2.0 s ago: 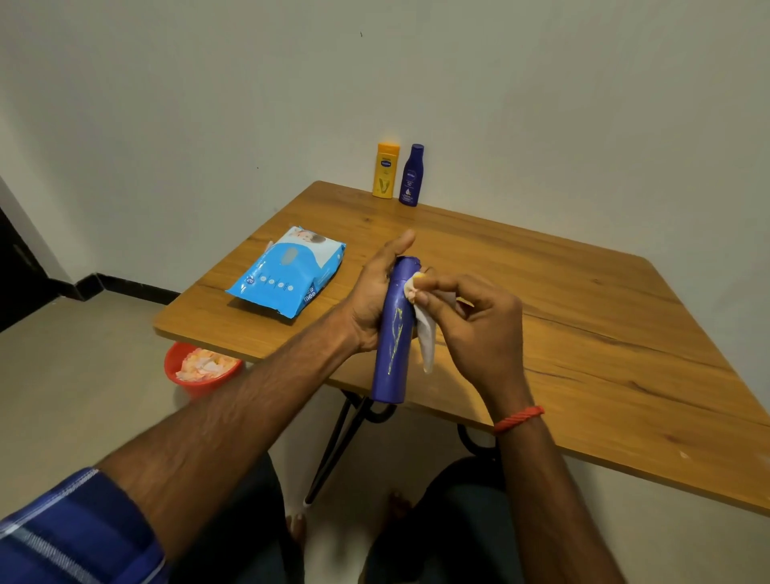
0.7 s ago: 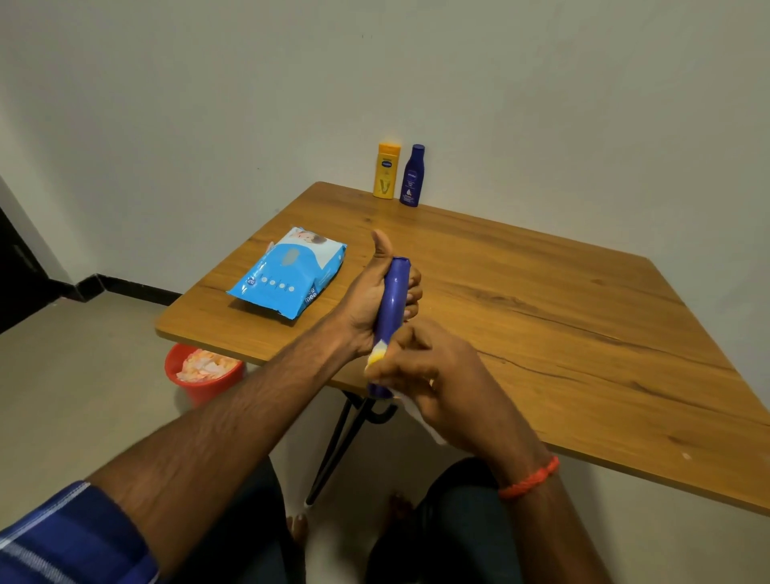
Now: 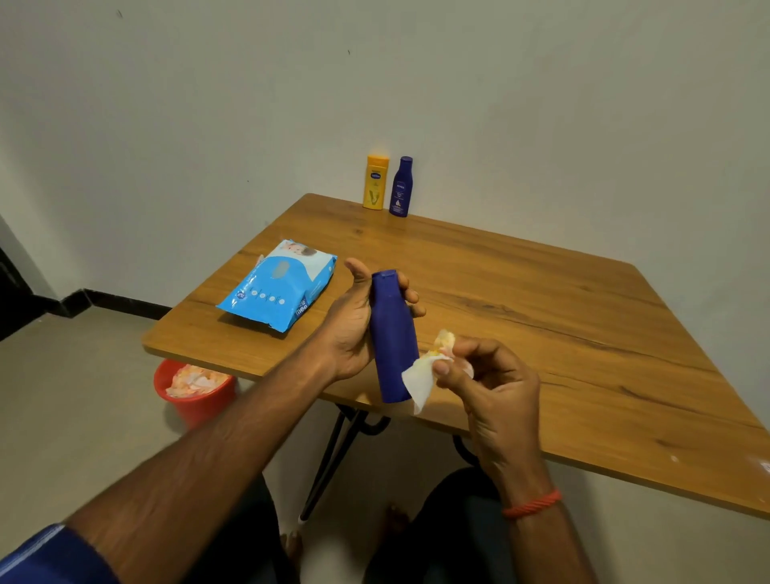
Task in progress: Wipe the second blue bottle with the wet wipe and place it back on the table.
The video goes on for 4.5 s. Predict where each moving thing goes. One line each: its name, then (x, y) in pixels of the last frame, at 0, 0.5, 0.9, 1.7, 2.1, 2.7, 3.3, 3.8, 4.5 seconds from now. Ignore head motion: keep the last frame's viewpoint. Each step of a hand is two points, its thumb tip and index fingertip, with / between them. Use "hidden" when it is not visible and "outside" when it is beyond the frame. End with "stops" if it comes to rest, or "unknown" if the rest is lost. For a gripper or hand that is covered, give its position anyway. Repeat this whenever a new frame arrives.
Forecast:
dark blue lotion bottle: (393, 337) (410, 314) (407, 340) (413, 326) (418, 326) (414, 317) (401, 332) (404, 320) (393, 360)
white wet wipe: (428, 371) (448, 315) (424, 319) (428, 312) (436, 330) (420, 334) (402, 341) (449, 332) (398, 341)
left hand: (360, 252)/(408, 286) (424, 298)/(432, 317) (454, 368)/(443, 343) (451, 363)/(446, 335) (466, 365)/(458, 326) (453, 364)/(433, 328) (446, 352)/(433, 332) (451, 363)/(429, 331) (325, 260)/(421, 290)
right hand: (438, 366)/(451, 351) (470, 312)/(465, 290) (421, 331)/(419, 313) (428, 329)/(425, 314) (442, 319)/(441, 304) (437, 328)/(434, 313) (418, 346)/(402, 319) (469, 326)/(465, 303) (403, 350)/(399, 320)

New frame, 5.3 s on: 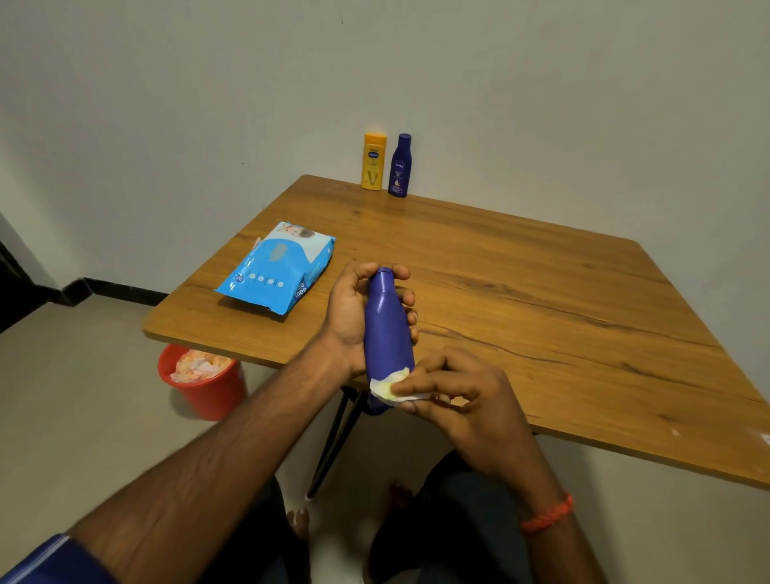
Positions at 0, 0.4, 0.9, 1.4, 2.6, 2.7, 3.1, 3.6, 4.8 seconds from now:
dark blue lotion bottle: (387, 337) (386, 322) (413, 328) (416, 342) (399, 318) (402, 317) (404, 319) (408, 313) (424, 220)
white wet wipe: (392, 387) (385, 374) (419, 314) (413, 328) (435, 338) (419, 341) (436, 350) (461, 346) (459, 258)
left hand: (385, 266)/(412, 281) (386, 253)/(399, 262) (395, 274)/(403, 258) (394, 275)/(409, 272) (375, 276)/(391, 272) (375, 277)/(390, 273) (377, 276)/(391, 273) (381, 248)/(390, 239) (427, 225)/(412, 197)
right hand: (402, 404)/(394, 381) (390, 385)/(382, 359) (431, 307)/(426, 296) (417, 326)/(413, 310) (432, 355)/(431, 344) (416, 357)/(416, 347) (437, 360)/(429, 354) (429, 344)/(452, 340) (440, 247)/(450, 246)

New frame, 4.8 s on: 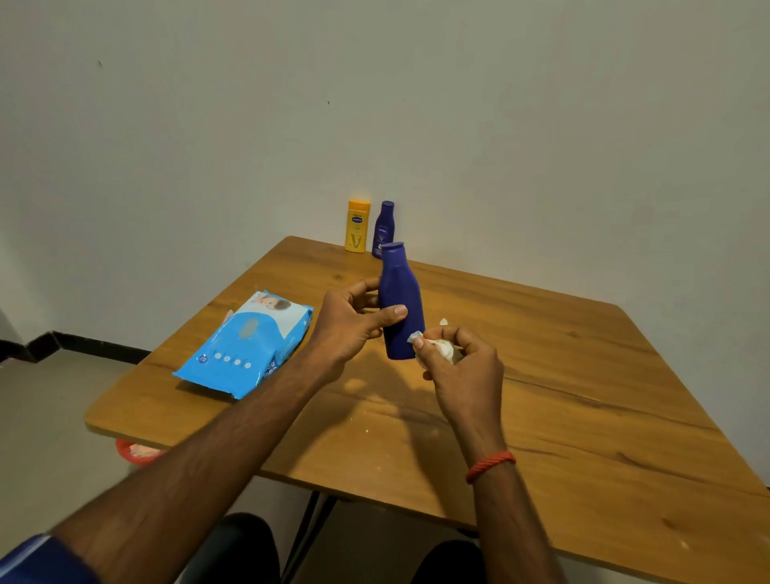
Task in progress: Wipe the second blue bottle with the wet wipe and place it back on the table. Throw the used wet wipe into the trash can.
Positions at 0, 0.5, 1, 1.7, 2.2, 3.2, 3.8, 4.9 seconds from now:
dark blue lotion bottle: (401, 302) (393, 272) (403, 253) (411, 239) (412, 236) (400, 237) (400, 237) hidden
white wet wipe: (437, 347) (404, 304) (407, 284) (415, 277) (419, 279) (345, 272) (185, 294) (93, 332)
left hand: (403, 309)/(388, 278) (392, 278)/(387, 250) (400, 258)/(396, 242) (404, 248)/(400, 244) (407, 249)/(404, 248) (345, 247)/(345, 253) (174, 255)/(191, 271) (83, 332)/(82, 321)
right hand: (417, 334)/(426, 335) (388, 300)/(393, 296) (392, 282)/(397, 279) (399, 275)/(404, 271) (404, 277)/(408, 273) (347, 275)/(343, 254) (192, 301)/(193, 284) (94, 327)/(100, 319)

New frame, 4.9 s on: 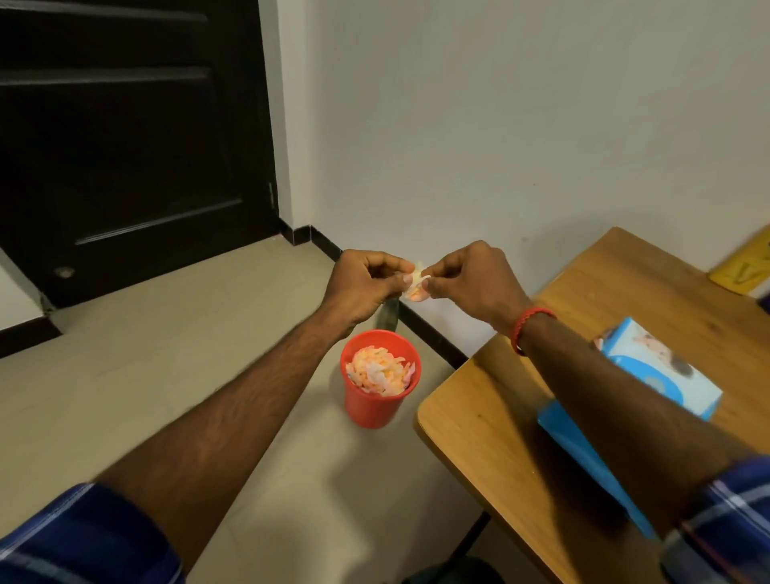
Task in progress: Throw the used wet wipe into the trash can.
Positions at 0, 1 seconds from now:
left hand: (406, 280)/(407, 266) (389, 280)/(387, 275)
right hand: (423, 281)/(425, 272) (410, 289)/(411, 279)

